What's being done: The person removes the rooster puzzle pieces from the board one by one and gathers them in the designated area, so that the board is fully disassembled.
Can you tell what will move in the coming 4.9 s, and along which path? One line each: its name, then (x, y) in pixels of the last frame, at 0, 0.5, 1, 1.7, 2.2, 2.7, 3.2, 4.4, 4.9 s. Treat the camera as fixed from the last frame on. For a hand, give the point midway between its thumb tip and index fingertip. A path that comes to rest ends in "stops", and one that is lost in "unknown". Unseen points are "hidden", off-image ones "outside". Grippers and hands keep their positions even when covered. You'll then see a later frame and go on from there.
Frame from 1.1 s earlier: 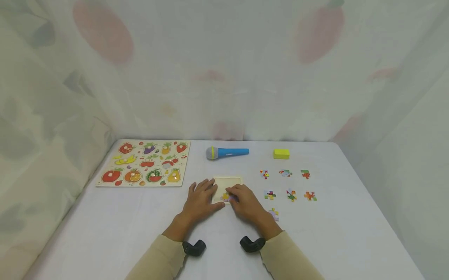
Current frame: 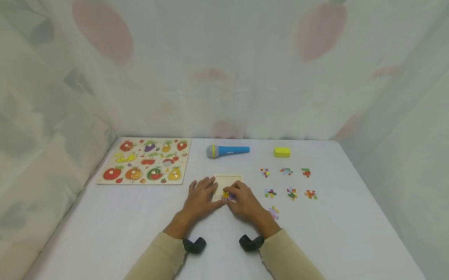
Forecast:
yellow and purple jigsaw piece: (228, 195) (227, 197) (232, 191) (259, 191) (277, 197) (297, 206) (297, 211) stops
right hand: (219, 197) (219, 197) (224, 192) (251, 193) (272, 200) (290, 209) (291, 214) (285, 193) (259, 181)

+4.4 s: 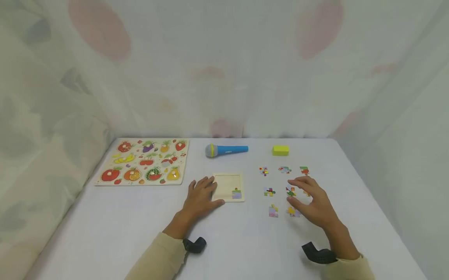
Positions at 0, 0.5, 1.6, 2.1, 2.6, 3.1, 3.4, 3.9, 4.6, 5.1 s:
purple and green corner jigsaw piece: (236, 194) (236, 194) (236, 194) (236, 194) (237, 194) (237, 196) (237, 196) (240, 193) (252, 193) (273, 196)
right hand: (284, 192) (259, 180) (229, 191) (228, 195) (228, 195) (227, 197) (227, 196) (229, 194) (242, 194) (262, 197)

